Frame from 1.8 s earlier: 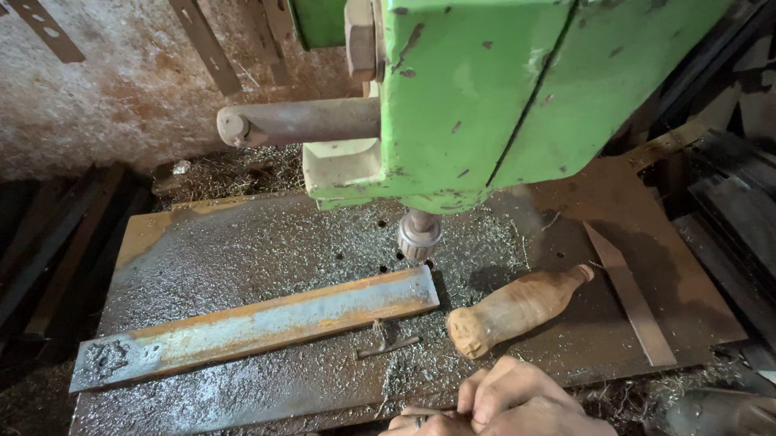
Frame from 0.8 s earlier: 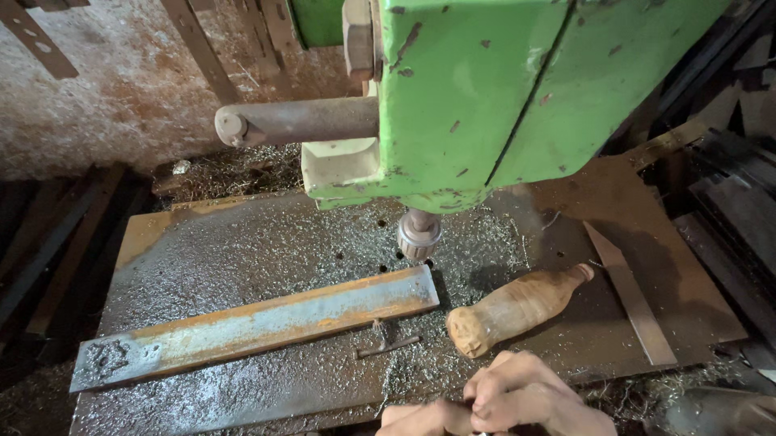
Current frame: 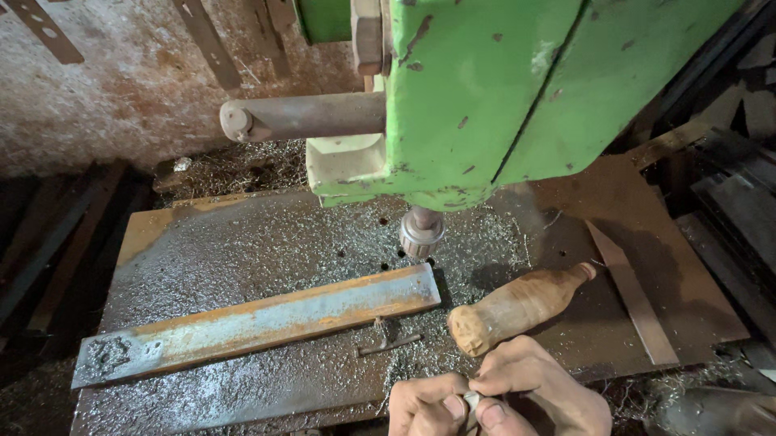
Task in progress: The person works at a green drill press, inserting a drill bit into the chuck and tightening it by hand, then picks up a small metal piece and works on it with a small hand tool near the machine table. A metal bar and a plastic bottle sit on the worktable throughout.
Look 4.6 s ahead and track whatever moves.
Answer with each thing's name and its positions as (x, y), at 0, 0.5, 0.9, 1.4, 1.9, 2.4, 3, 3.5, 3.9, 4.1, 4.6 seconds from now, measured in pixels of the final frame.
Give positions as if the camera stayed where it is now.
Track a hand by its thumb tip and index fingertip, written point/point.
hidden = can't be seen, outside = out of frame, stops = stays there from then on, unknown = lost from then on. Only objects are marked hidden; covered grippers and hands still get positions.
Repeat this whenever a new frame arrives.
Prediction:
metal twist drill bit: (473, 414) (471, 414) (470, 414) (471, 414) (471, 413) (461, 410) (466, 410) (458, 331) (432, 311) (429, 307) (420, 311)
left hand: (451, 403)/(469, 406) (452, 396)/(467, 423) (455, 396)/(464, 426) (453, 393)/(457, 430) (448, 389)/(468, 412) (438, 379)/(452, 376) (448, 381)/(474, 369) (430, 321)/(455, 324) (418, 326)/(419, 315) (413, 324)/(410, 306) (409, 325)/(402, 305)
right hand: (482, 404)/(484, 386) (479, 400)/(483, 380) (480, 403)/(483, 383) (502, 390)/(485, 383) (508, 387)/(485, 381) (494, 389)/(484, 371) (486, 396)/(462, 366) (486, 304)/(463, 294) (479, 294)/(459, 284) (477, 295)/(456, 284) (463, 305)/(448, 296)

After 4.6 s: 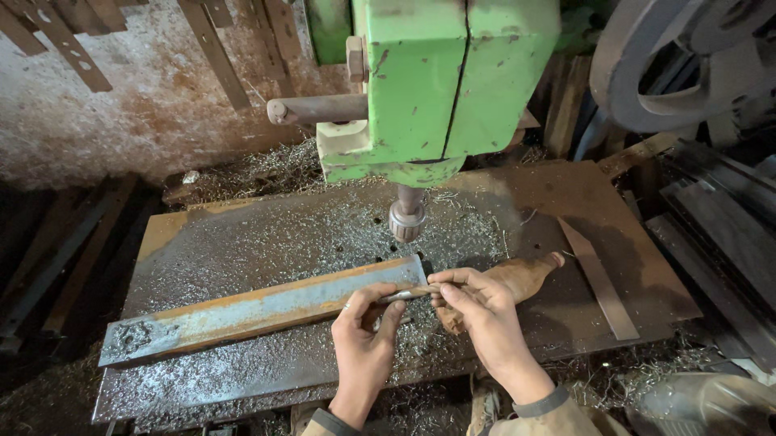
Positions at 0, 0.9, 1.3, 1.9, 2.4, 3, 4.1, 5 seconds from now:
metal twist drill bit: (410, 294) (423, 296) (427, 295) (427, 292) (426, 292) (427, 291) (434, 292) (431, 303)
left hand: (401, 306)/(394, 289) (411, 310)/(403, 296) (415, 312)/(407, 296) (417, 311)/(414, 298) (416, 311)/(416, 300) (414, 309)/(419, 304) (406, 308)/(418, 324) (405, 313)/(412, 350)
right hand: (447, 288)/(434, 281) (433, 297)/(440, 278) (441, 295)/(446, 272) (449, 287)/(446, 269) (452, 285)/(444, 270) (450, 288)/(443, 268) (445, 297)/(449, 267) (445, 294)/(450, 290)

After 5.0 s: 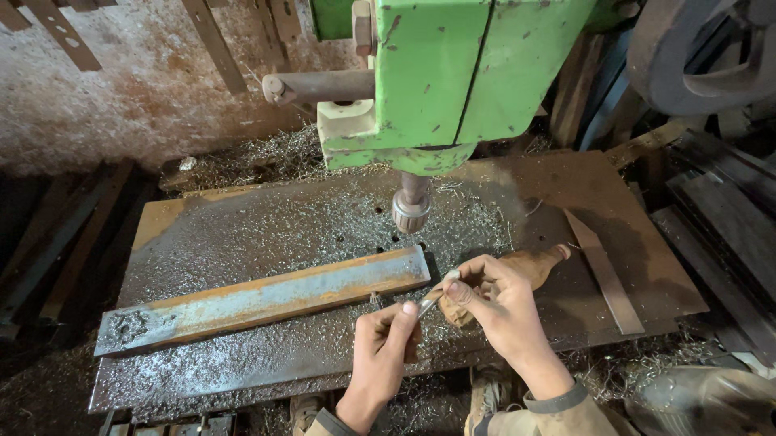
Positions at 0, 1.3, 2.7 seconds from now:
metal twist drill bit: (434, 294) (426, 300) (462, 396)
left hand: (407, 304)/(415, 342) (400, 296)/(403, 337) (397, 387)/(376, 416)
right hand: (449, 286)/(454, 282) (445, 291)/(442, 278) (487, 375)/(471, 371)

